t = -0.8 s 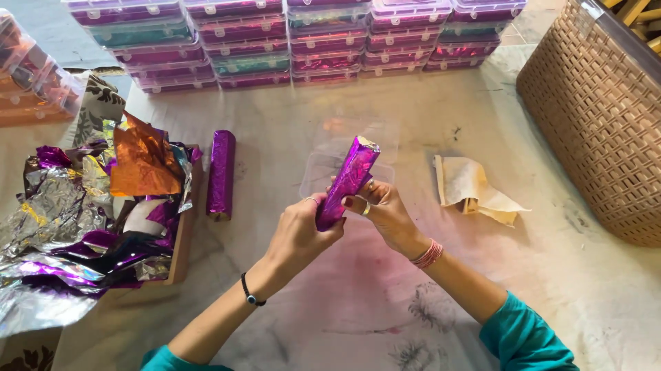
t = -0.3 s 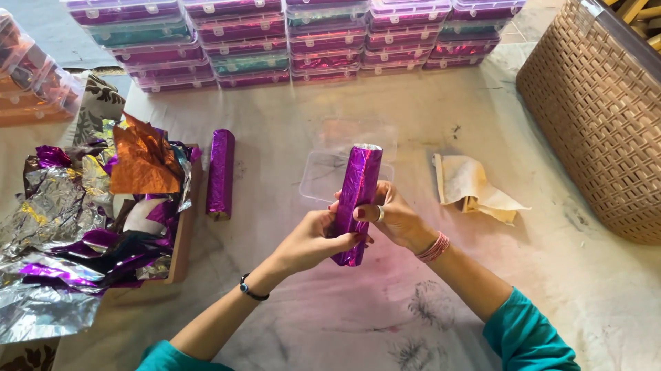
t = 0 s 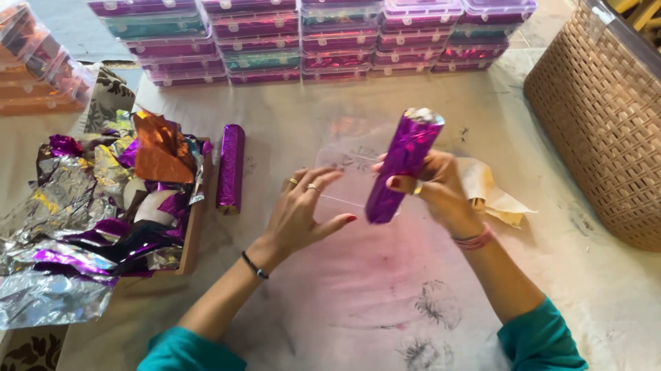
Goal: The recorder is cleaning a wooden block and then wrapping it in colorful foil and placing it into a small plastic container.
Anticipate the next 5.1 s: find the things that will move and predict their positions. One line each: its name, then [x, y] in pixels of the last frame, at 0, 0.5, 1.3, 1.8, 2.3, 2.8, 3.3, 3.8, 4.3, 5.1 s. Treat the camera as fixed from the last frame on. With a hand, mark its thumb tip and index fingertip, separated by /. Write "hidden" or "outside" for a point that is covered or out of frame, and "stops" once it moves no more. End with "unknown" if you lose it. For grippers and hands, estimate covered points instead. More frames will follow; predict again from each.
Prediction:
purple foil-wrapped block: [404, 166] [359, 171] [364, 199] stops
purple foil-wrapped block: [231, 168] [231, 168] [231, 168] [231, 168] [231, 168] [268, 147] [375, 202] [382, 191] [376, 225] [401, 180]
clear plastic container with hinged lid: [357, 183] [366, 189] [370, 190] [371, 192] [367, 189] [368, 189] [367, 181] [367, 181] [367, 181] [374, 191]
left hand: [354, 219]/[337, 173] [339, 207]/[323, 187] [345, 212]/[332, 167] [343, 215]/[333, 181] [289, 171]/[266, 136] [266, 170]/[236, 140] [359, 212]/[368, 189] [360, 231]/[357, 195] [345, 218]/[363, 201] [346, 215]/[338, 184]
right hand: [392, 184]/[386, 163] [358, 193]/[370, 169] [372, 206]/[372, 182] [380, 228]/[377, 196] [368, 227]/[381, 182] [366, 224]/[387, 178] [388, 210]/[376, 175] [394, 213]/[375, 188] [421, 202]/[385, 202] [410, 176]/[409, 172]

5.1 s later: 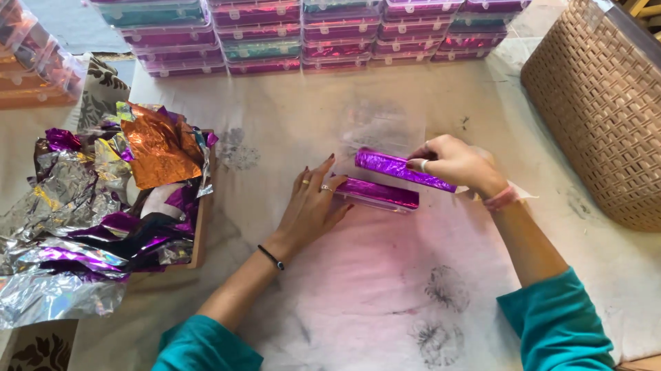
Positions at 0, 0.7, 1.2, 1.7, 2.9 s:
purple foil-wrapped block: [406, 170] [375, 167] [376, 167] [376, 171] [384, 180]
left hand: [350, 206]/[342, 176] [347, 203]/[342, 175] [356, 212]/[342, 163] [350, 205]/[342, 164] [343, 199]/[330, 156]
right hand: [413, 167]/[412, 163] [389, 163]/[386, 156] [389, 165]/[382, 158] [386, 165]/[378, 161] [394, 217]/[398, 180]

